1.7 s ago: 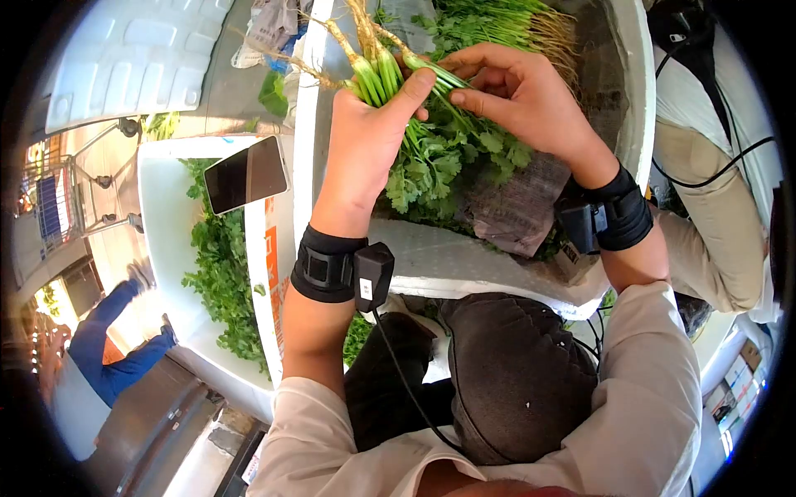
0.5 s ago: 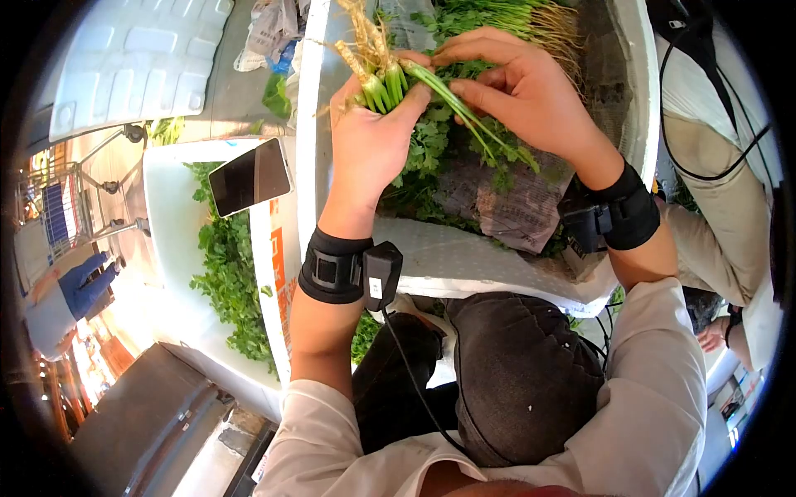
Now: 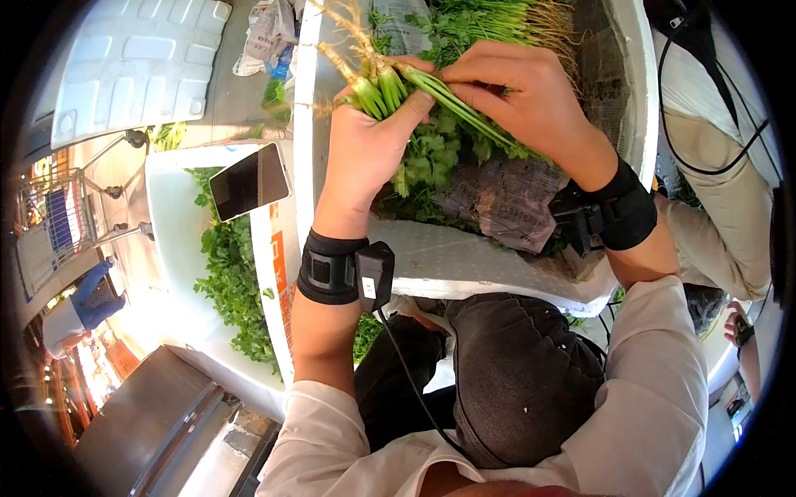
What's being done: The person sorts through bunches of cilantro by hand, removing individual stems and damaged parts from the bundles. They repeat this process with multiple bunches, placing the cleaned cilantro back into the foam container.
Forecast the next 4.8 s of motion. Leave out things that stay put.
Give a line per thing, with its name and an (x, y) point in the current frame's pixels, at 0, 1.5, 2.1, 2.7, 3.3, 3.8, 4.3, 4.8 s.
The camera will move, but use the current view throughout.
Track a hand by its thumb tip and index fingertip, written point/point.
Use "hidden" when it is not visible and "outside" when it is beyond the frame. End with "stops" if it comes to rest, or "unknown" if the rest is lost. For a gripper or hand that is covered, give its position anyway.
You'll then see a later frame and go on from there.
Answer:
cilantro bunch: (396, 104) (373, 124) stops
cilantro stalk with root: (450, 99) (414, 102) (417, 103) (412, 103) (412, 106) (415, 104) (411, 107) (405, 108)
left hand: (425, 88)/(426, 67) (363, 62)/(372, 46) (361, 61)/(363, 50) (362, 61)/(365, 50) (355, 59)/(360, 56) (368, 60)/(374, 52) (359, 60)/(364, 59) (365, 62)/(367, 54)
right hand: (453, 87)/(447, 68) (448, 81)/(437, 50) (456, 80)/(450, 70) (462, 52)/(440, 58) (487, 26)/(444, 78) (450, 101)/(436, 92) (445, 132)/(438, 105) (458, 93)/(456, 80)

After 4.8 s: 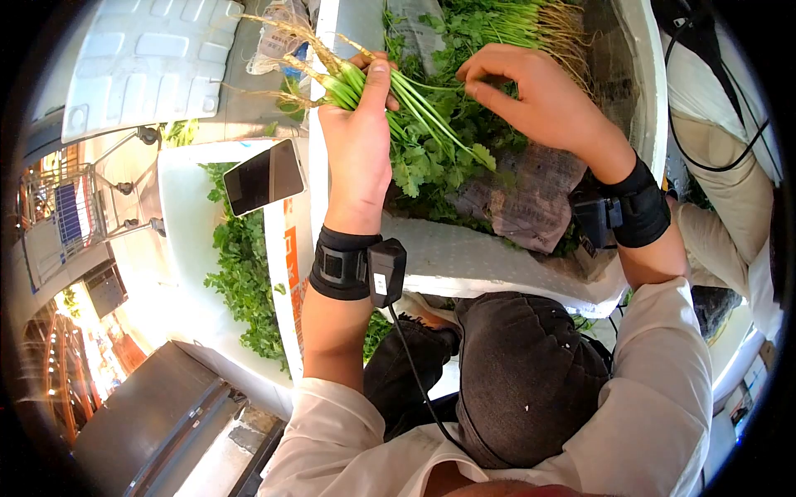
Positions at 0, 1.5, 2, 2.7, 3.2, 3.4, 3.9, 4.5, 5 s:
cilantro bunch: (388, 114) (393, 121) (392, 119) (401, 117) (403, 124) (401, 125) (415, 127) (415, 127) (404, 121)
cilantro stalk with root: (420, 106) (429, 111) (429, 108) (440, 96) (445, 107) (453, 93) (455, 90) (449, 96) (433, 87)
left hand: (381, 59)/(383, 52) (390, 66)/(394, 63) (395, 68)/(398, 67) (409, 69)/(408, 65) (407, 68)/(409, 66) (418, 72)/(420, 66) (439, 91)/(440, 79) (435, 82)/(437, 75) (416, 73)/(414, 68)
right hand: (472, 91)/(470, 79) (645, 466)/(657, 464) (656, 479)/(662, 466) (499, 107)/(482, 64) (453, 95)/(439, 77) (454, 87)/(441, 67) (461, 81)/(446, 64) (467, 95)/(454, 81) (457, 103)/(454, 84)

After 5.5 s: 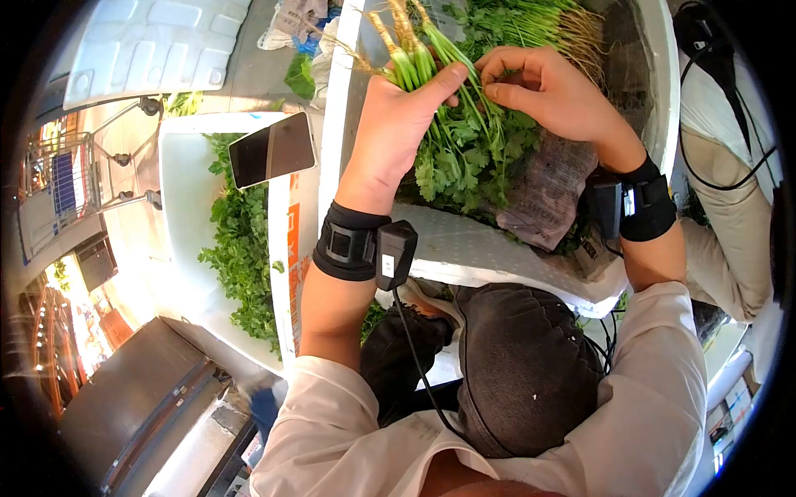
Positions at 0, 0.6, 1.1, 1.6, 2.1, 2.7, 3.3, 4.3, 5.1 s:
cilantro bunch: (435, 104) (436, 99) (441, 100) (448, 98) (447, 93) (436, 103) (432, 109) (425, 101) (445, 99)
cilantro stalk with root: (473, 84) (458, 63) (460, 61) (472, 60) (470, 62) (470, 74) (478, 63) (529, 63) hidden
left hand: (460, 65)/(456, 62) (464, 71)/(458, 71) (471, 71)/(466, 61) (482, 84)/(469, 76) (479, 85)/(469, 70) (461, 66)/(463, 58) (463, 68)/(461, 63) (447, 58)/(451, 47) (456, 61)/(461, 54)
right hand: (487, 90)/(484, 85) (483, 92)/(486, 72) (491, 86)/(486, 67) (495, 77)/(491, 63) (496, 67)/(491, 53) (513, 36)/(504, 24) (488, 70)/(480, 51) (517, 29)/(485, 18) (468, 79)/(459, 32)

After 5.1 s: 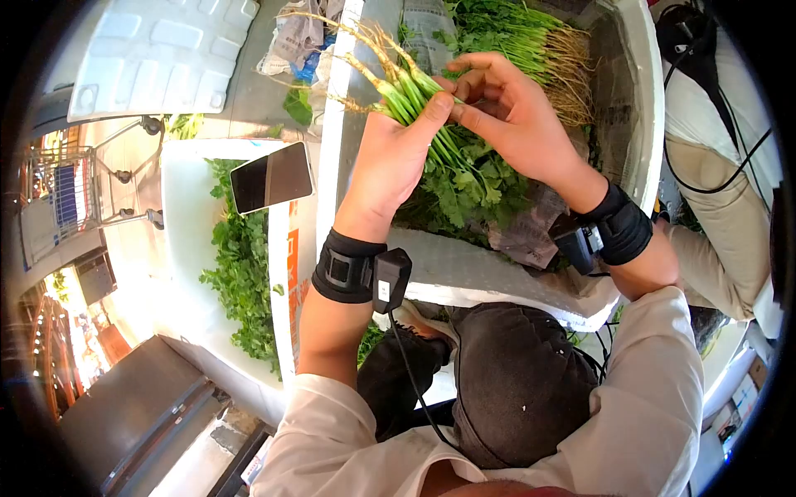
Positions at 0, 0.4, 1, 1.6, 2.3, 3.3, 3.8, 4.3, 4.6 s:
cilantro bunch: (433, 129) (411, 120) (443, 135) (459, 122) (420, 132) (416, 127) (411, 126) stops
cilantro stalk with root: hidden hidden hidden hidden (511, 46) (514, 33) (539, 5) (550, 5) outside
left hand: (442, 93)/(448, 85) (407, 72)/(421, 71) (475, 125)/(466, 96) (476, 129)/(467, 75) (454, 99)/(445, 109) (446, 97)/(428, 110) (443, 92)/(424, 111) (447, 94)/(427, 106) (441, 91)/(425, 103)
right hand: (454, 109)/(445, 64) (473, 79)/(462, 56) (453, 132)/(445, 89) (452, 121)/(448, 86) (528, 51)/(521, 36) (531, 34)/(538, 26) outside outside (651, 1)/outside

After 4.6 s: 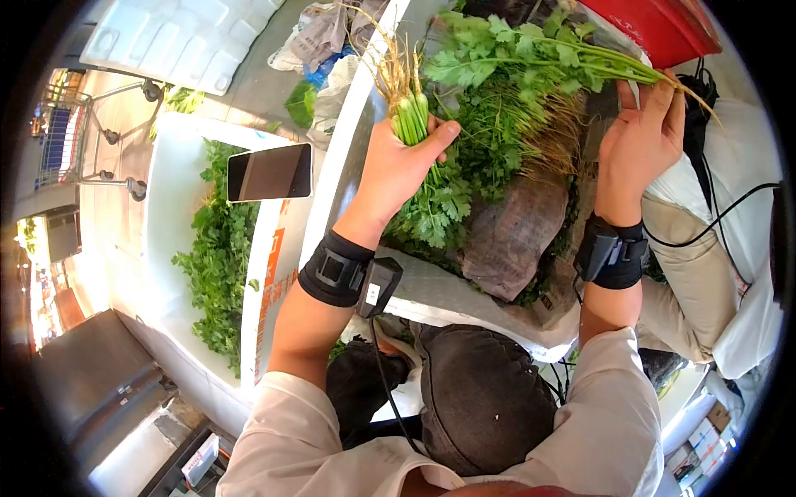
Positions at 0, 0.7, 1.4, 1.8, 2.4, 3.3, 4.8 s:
cilantro bunch: (418, 149) (436, 163) (432, 161) (432, 158) (435, 160) (443, 157) (426, 156)
cilantro stalk with root: (585, 57) (483, 167) (465, 156) stops
left hand: (454, 125)/(438, 134) (474, 143)/(470, 134) (453, 124)/(453, 128) (452, 123)/(452, 126) (454, 125)/(453, 126) (462, 129)/(460, 129) (437, 109)/(453, 109)
right hand: (658, 80)/(653, 60) (484, 120)/(474, 108) (472, 146)/(467, 116) (484, 137)/(474, 117) (473, 143)/(476, 125) (482, 134)/(480, 121) (480, 151)/(470, 129)

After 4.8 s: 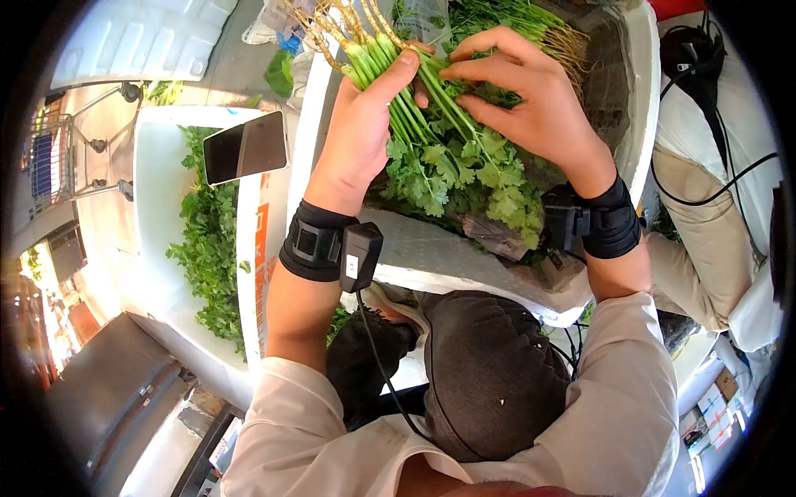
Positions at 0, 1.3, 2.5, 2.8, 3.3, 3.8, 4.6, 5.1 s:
cilantro bunch: (404, 106) (447, 122) (417, 110) (417, 110) (419, 115) (419, 108) (405, 87) (416, 92)
cilantro stalk with root: (448, 104) (478, 146) (447, 125) (455, 121) (460, 123) (456, 107) hidden hidden
left hand: (411, 51)/(431, 51) (471, 100)/(476, 102) (426, 64)/(437, 55) (428, 65)/(438, 59) (438, 72)/(448, 72) (424, 63)/(437, 64) (417, 58)/(424, 46) (439, 71)/(440, 58)
right hand: (468, 95)/(453, 71) (506, 35)/(502, 21) (462, 97)/(462, 73) (464, 92)/(463, 75) (456, 83)/(460, 65) (499, 59)/(487, 43) (470, 102)/(469, 90) (468, 103)/(468, 91)

